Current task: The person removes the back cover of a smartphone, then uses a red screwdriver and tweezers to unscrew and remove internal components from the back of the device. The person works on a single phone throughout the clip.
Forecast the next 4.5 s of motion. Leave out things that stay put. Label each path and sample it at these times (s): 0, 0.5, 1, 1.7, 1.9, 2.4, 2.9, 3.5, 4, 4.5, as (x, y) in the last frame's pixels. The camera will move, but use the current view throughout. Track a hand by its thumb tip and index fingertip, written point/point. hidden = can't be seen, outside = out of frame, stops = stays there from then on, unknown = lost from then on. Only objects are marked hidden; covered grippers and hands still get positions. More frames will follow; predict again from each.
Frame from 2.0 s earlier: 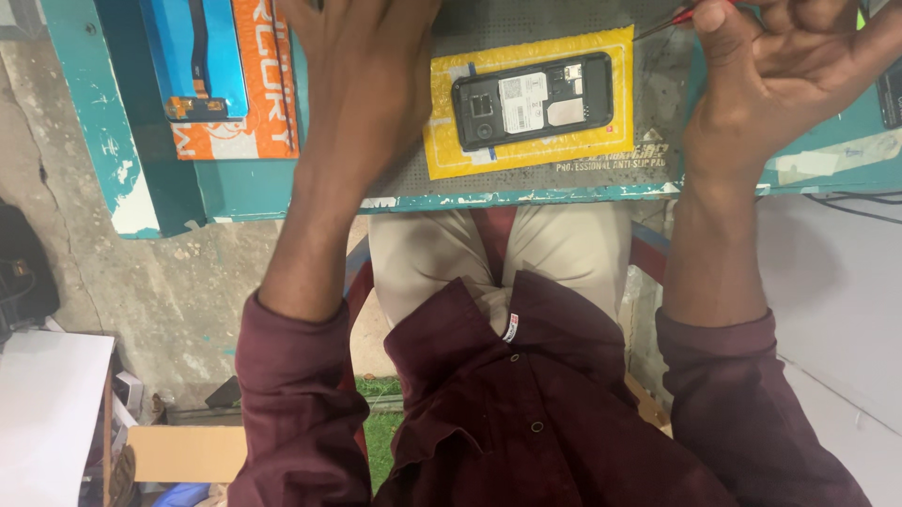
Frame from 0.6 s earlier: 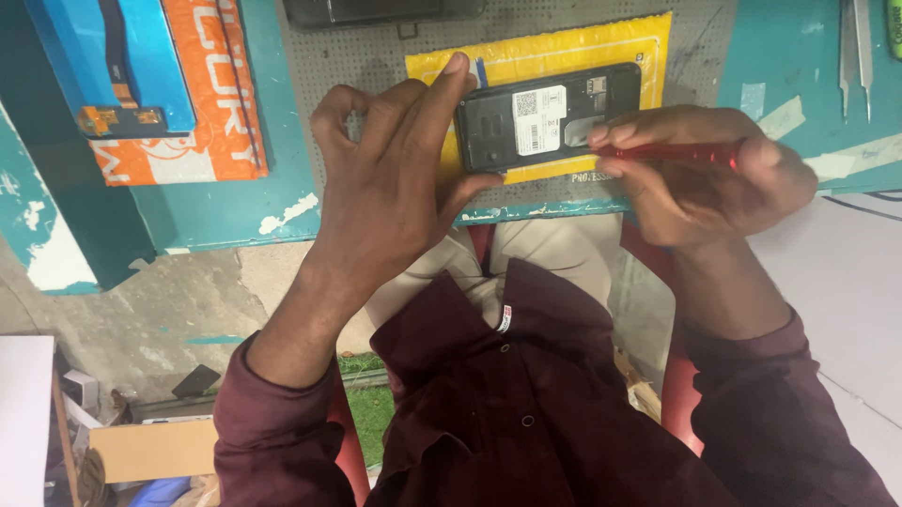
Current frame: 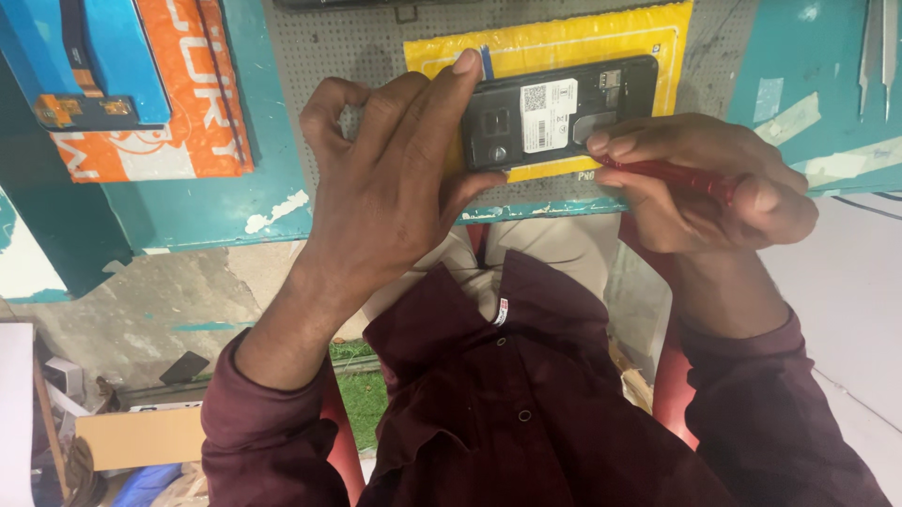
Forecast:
red screwdriver: (674, 175) (662, 191) (627, 234) (663, 174) (647, 177) (641, 183) (647, 175) (651, 165) (655, 148) (661, 151)
left hand: (497, 191)/(450, 72) (500, 188)/(449, 68) (494, 188)/(475, 95) (494, 213)/(473, 95) (495, 209)/(473, 96) (496, 210)/(474, 97) (494, 206)/(473, 96) (490, 204)/(473, 92) (492, 189)/(473, 94) (492, 186)/(473, 96)
right hand: (603, 163)/(741, 169) (596, 164)/(703, 184) (629, 232)/(630, 218) (618, 148)/(708, 167) (592, 187)/(682, 182) (579, 201)/(684, 203) (594, 182)/(706, 179) (608, 166)/(704, 161) (611, 156)/(711, 138) (620, 143)/(749, 149)

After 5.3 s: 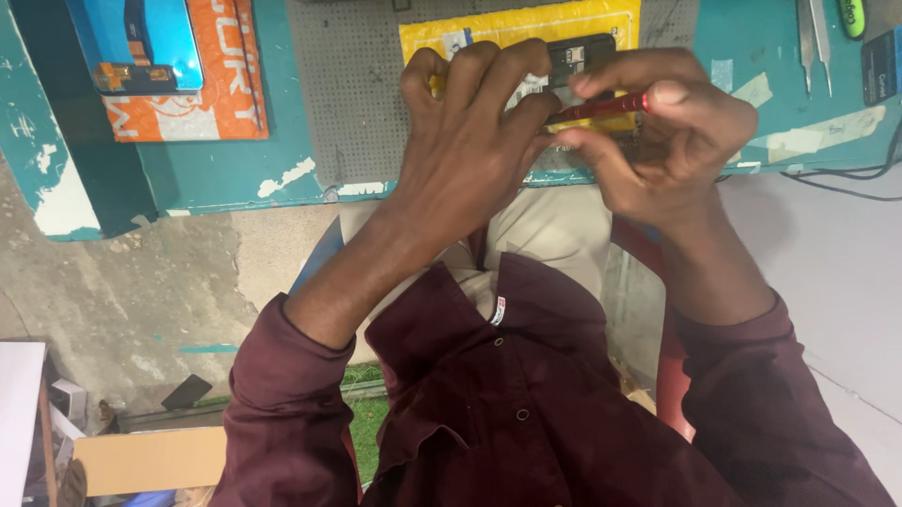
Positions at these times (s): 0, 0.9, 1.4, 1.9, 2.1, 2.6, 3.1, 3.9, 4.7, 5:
red screwdriver: (603, 108) (600, 104) (603, 109) (613, 100) (617, 95) (600, 111) (714, 49) (728, 63) (720, 76) (721, 74)
left hand: (547, 148)/(536, 115) (544, 140)/(534, 114) (547, 142)/(533, 112) (548, 143)/(537, 116) (549, 141)/(538, 115) (548, 138)/(537, 112) (544, 132)/(536, 115) (544, 149)/(539, 110) (547, 133)/(546, 97) (558, 108)/(541, 72)
right hand: (572, 117)/(651, 81) (567, 122)/(642, 80) (566, 131)/(655, 93) (576, 123)/(655, 70) (577, 119)/(667, 64) (568, 131)/(658, 91) (645, 71)/(809, 7) (650, 94)/(802, 31) (646, 94)/(711, 63) (639, 91)/(748, 41)

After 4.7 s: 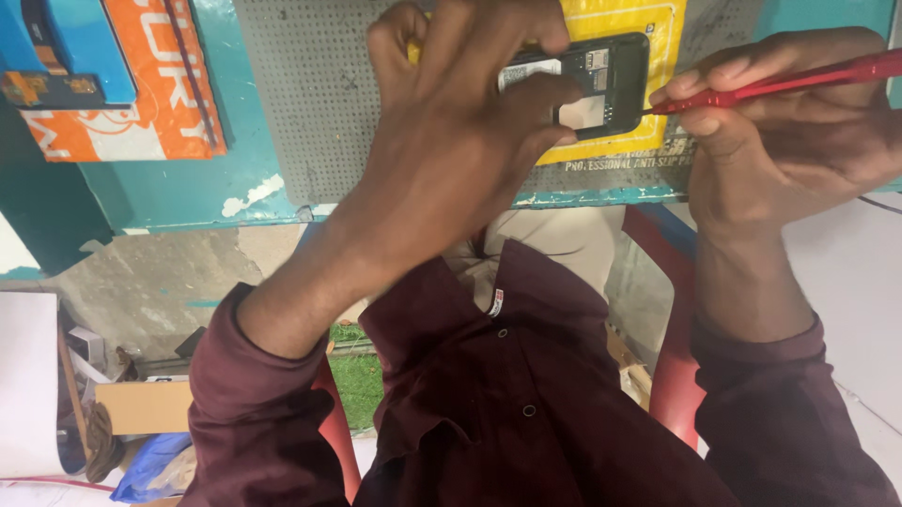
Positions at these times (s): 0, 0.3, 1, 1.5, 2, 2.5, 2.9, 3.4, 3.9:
red screwdriver: (782, 83) (784, 86) (712, 133) (734, 127) (758, 117) (797, 92) (815, 55) (813, 50) (842, 20)
left hand: (557, 145)/(559, 105) (574, 116)/(555, 75) (565, 93)/(557, 73) (538, 113)/(578, 92) (526, 133)/(524, 132) (425, 31)/(409, 8) (343, 46)/(335, 28) (336, 52)/(338, 34) (486, 167)/(437, 45)
right hand: (685, 97)/(773, 64) (676, 94)/(829, 49) (638, 119)/(650, 112) (649, 106)/(703, 84) (665, 95)/(754, 74) (695, 86)/outside (715, 60)/outside (726, 63)/outside (744, 31)/outside

